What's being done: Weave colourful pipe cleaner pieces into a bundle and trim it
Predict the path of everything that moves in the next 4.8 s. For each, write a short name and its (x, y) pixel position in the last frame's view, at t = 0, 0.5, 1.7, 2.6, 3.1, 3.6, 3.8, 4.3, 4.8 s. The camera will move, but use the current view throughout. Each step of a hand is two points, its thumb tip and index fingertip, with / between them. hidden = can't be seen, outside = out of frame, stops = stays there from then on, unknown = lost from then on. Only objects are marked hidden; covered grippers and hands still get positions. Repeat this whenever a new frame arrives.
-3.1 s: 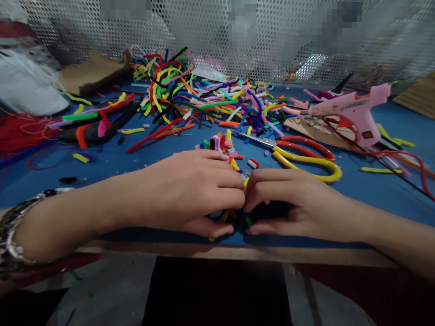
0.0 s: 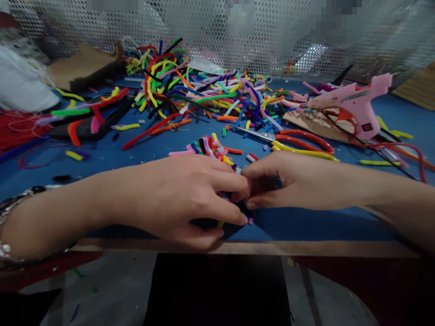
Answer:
woven multicolour pipe cleaner bundle: (228, 170) (223, 164) (231, 170) (222, 179) (225, 181) (227, 181) (226, 181) (223, 168) (217, 161)
left hand: (222, 224)/(240, 233) (222, 225)/(244, 231) (218, 224)/(244, 231) (242, 192)/(238, 192) (236, 205)/(235, 206) (237, 203)/(235, 199) (233, 204)/(230, 199) (212, 208)/(236, 215) (210, 210)/(224, 221)
right hand: (249, 204)/(253, 209) (246, 206)/(241, 197) (254, 229)/(246, 210) (247, 187)/(245, 193) (249, 208)/(245, 213) (248, 207)/(243, 213) (246, 208)/(244, 212) (242, 204)/(236, 209) (231, 199)/(231, 202)

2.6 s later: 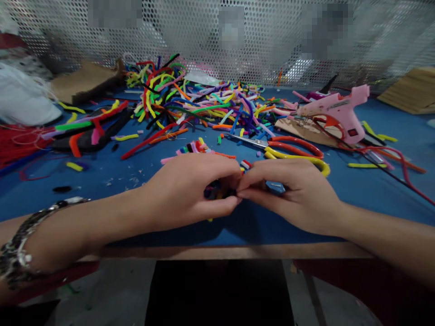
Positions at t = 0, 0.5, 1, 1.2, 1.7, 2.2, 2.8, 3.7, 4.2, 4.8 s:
woven multicolour pipe cleaner bundle: (216, 186) (219, 187) (221, 188) (220, 188) (217, 175) (211, 169) (213, 161) (217, 119) (211, 108) (218, 114)
left hand: (235, 198)/(231, 198) (230, 211)/(229, 211) (231, 208)/(229, 204) (228, 209)/(225, 205) (207, 214)/(229, 220) (204, 216)/(218, 226) (215, 195)/(215, 209) (202, 114)/(203, 118) (197, 121)/(209, 113) (212, 136)/(224, 124)
right hand: (239, 193)/(238, 199) (241, 213)/(238, 218) (240, 212)/(237, 219) (239, 213)/(238, 218) (235, 210)/(230, 214) (226, 205)/(225, 208) (228, 209)/(226, 205) (252, 153)/(239, 146) (268, 150)/(258, 150) (266, 129)/(272, 114)

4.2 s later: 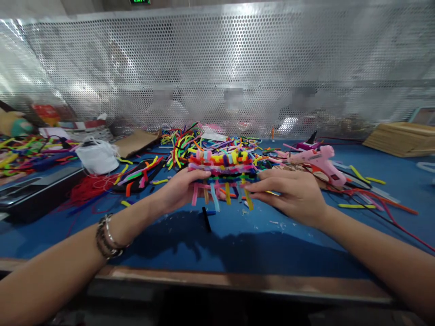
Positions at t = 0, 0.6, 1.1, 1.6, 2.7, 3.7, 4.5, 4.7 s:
woven multicolour pipe cleaner bundle: (222, 169) (226, 172) (225, 173) (231, 190) (232, 228) (221, 245) (220, 239) (218, 237)
left hand: (213, 175)/(220, 169) (222, 185)/(230, 176) (222, 186)/(226, 180) (224, 193)/(224, 194) (233, 195)/(230, 202) (233, 204)/(233, 209) (236, 211)/(237, 210) (235, 211)/(235, 204)
right hand: (253, 194)/(249, 194) (252, 182)/(254, 174) (256, 179)/(259, 177) (262, 166)/(257, 158) (238, 192)/(236, 187) (239, 198)/(235, 198) (233, 206)/(243, 217) (234, 208)/(242, 219)

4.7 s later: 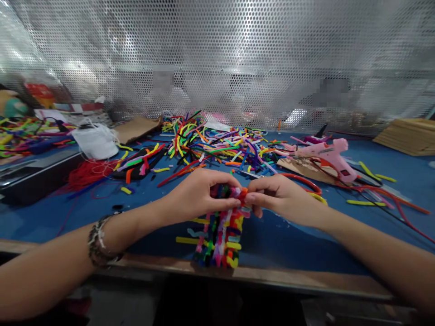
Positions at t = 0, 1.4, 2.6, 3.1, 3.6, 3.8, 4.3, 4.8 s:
woven multicolour pipe cleaner bundle: (222, 228) (225, 188) (227, 170) (240, 164) (248, 172) (248, 171) (241, 161) (237, 164)
left hand: (241, 203)/(241, 196) (225, 159)/(228, 149) (236, 191)/(216, 203) (246, 204)/(236, 209) (245, 191)/(233, 213) (246, 196)/(228, 210) (244, 187)/(236, 202) (241, 185)/(228, 203)
right hand: (241, 199)/(247, 211) (245, 184)/(253, 202) (243, 208)/(238, 196) (252, 197)/(246, 200) (250, 212)/(242, 213) (246, 213)/(238, 212) (245, 199)/(240, 204) (242, 201)/(240, 201)

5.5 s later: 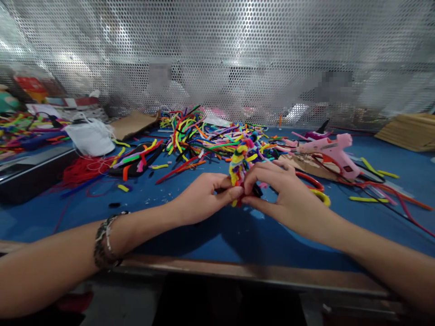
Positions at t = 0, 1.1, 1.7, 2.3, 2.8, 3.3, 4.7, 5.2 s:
woven multicolour pipe cleaner bundle: (241, 168) (243, 165) (234, 154) (232, 152) (233, 152) (232, 148) (225, 160) (232, 160)
left hand: (243, 192)/(235, 207) (246, 191)/(236, 211) (245, 177)/(239, 186) (248, 181)/(235, 190) (248, 184)/(245, 192) (241, 171)/(235, 179) (234, 191)/(225, 200) (238, 182)/(224, 200)
right hand: (245, 197)/(250, 200) (244, 198)/(251, 188) (246, 189)/(243, 191) (241, 193)/(241, 192) (244, 186)/(247, 183) (271, 165)/(286, 136) (258, 178)/(262, 161) (255, 168)/(254, 175)

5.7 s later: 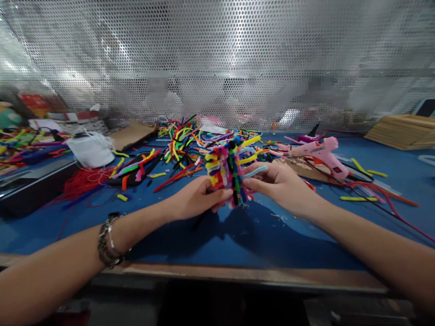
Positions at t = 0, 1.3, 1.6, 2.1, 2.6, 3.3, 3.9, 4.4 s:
woven multicolour pipe cleaner bundle: (228, 170) (219, 168) (217, 195) (225, 191) stops
left hand: (233, 191)/(221, 209) (231, 178)/(225, 186) (221, 181)/(222, 175) (226, 215)/(239, 214) stops
right hand: (240, 183)/(237, 185) (249, 190)/(244, 194) (242, 214)/(240, 215) (243, 210)/(242, 215) (241, 206)/(242, 208) (241, 210)/(239, 213) (240, 211)/(238, 215) (240, 204)/(240, 209)

